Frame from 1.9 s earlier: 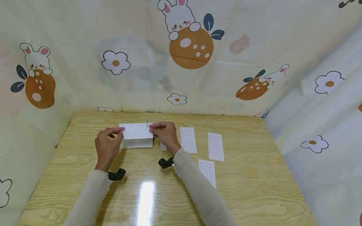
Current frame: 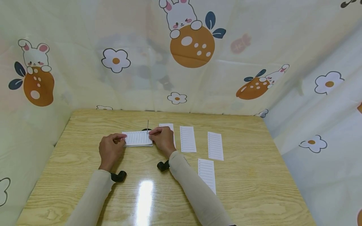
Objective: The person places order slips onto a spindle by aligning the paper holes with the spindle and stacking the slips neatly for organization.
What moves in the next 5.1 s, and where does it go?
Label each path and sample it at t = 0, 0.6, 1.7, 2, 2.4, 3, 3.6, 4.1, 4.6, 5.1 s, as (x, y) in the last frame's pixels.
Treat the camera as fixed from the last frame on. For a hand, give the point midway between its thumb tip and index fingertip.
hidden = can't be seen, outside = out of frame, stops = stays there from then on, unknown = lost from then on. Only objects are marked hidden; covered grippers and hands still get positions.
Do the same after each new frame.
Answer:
white lined order slip: (168, 126) (168, 126) (168, 126) (168, 126) (168, 126) (168, 126) (168, 126) (168, 126) (168, 126) (167, 136)
left hand: (132, 137) (132, 137) (133, 136) (136, 137) (145, 138) (162, 142) (169, 144) stops
right hand: (156, 134) (157, 135) (160, 132) (164, 130) (167, 128) (172, 126) (175, 125) stops

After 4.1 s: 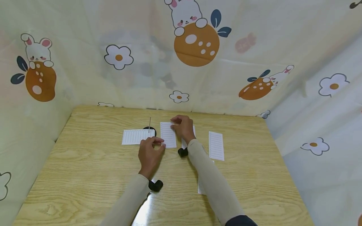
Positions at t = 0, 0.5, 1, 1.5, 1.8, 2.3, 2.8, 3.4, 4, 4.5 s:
left hand: (170, 142) (170, 142) (170, 142) (170, 142) (170, 143) (170, 143) (170, 142) (169, 141) (165, 138) (159, 137)
right hand: (178, 123) (177, 123) (177, 124) (179, 125) (181, 126) (184, 126) (186, 126) (187, 125) (184, 124) (181, 126)

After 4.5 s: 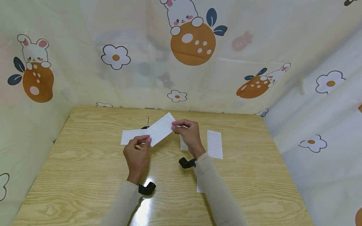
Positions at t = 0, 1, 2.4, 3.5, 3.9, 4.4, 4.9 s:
white lined order slip: (159, 130) (152, 133) (141, 123) (136, 119) (136, 120) stops
left hand: (157, 136) (147, 138) (133, 125) (127, 118) (128, 119) stops
right hand: (179, 125) (173, 127) (164, 120) (158, 114) (158, 116) (158, 118) (157, 119)

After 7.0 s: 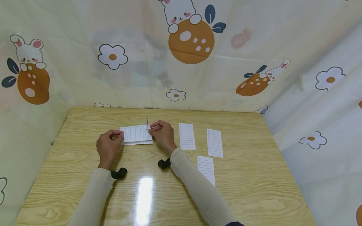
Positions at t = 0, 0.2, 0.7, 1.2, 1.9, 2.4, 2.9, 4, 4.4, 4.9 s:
left hand: (130, 133) (130, 134) (130, 135) (130, 136) (133, 134) (141, 135) (158, 143) (196, 169) (206, 178) (209, 181)
right hand: (156, 128) (156, 129) (156, 131) (157, 132) (158, 130) (163, 131) (177, 136) (208, 152) (211, 156) (212, 158)

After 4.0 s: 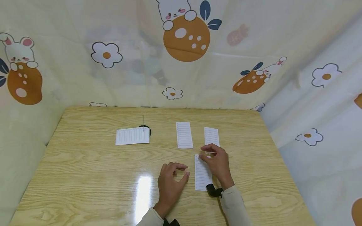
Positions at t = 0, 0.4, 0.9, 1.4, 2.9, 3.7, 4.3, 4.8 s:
white lined order slip: (203, 173) (203, 173) (204, 173) (203, 173) (207, 174) (201, 168) (194, 163) (189, 160)
white lined order slip: (212, 137) (212, 137) (212, 139) (206, 142) stops
left hand: (194, 168) (203, 177) (206, 179) (206, 181) (205, 180) (199, 175) (193, 170) (185, 165)
right hand: (206, 150) (208, 154) (209, 156) (210, 156) (220, 159) (219, 155) (214, 155) (209, 154)

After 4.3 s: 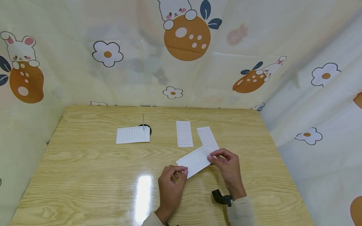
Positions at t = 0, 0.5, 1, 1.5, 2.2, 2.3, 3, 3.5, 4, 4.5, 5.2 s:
white lined order slip: (195, 161) (189, 158) (181, 157) (169, 155) (156, 149) (154, 147) (145, 137) (137, 130) (134, 123) (130, 117) (130, 117)
left hand: (193, 168) (185, 163) (175, 160) (162, 157) (149, 151) (147, 149) (136, 139) (130, 132) (126, 125) (122, 120) (122, 118)
right hand: (214, 154) (209, 153) (201, 153) (189, 152) (177, 147) (175, 145) (164, 136) (159, 127) (157, 121) (154, 115) (153, 115)

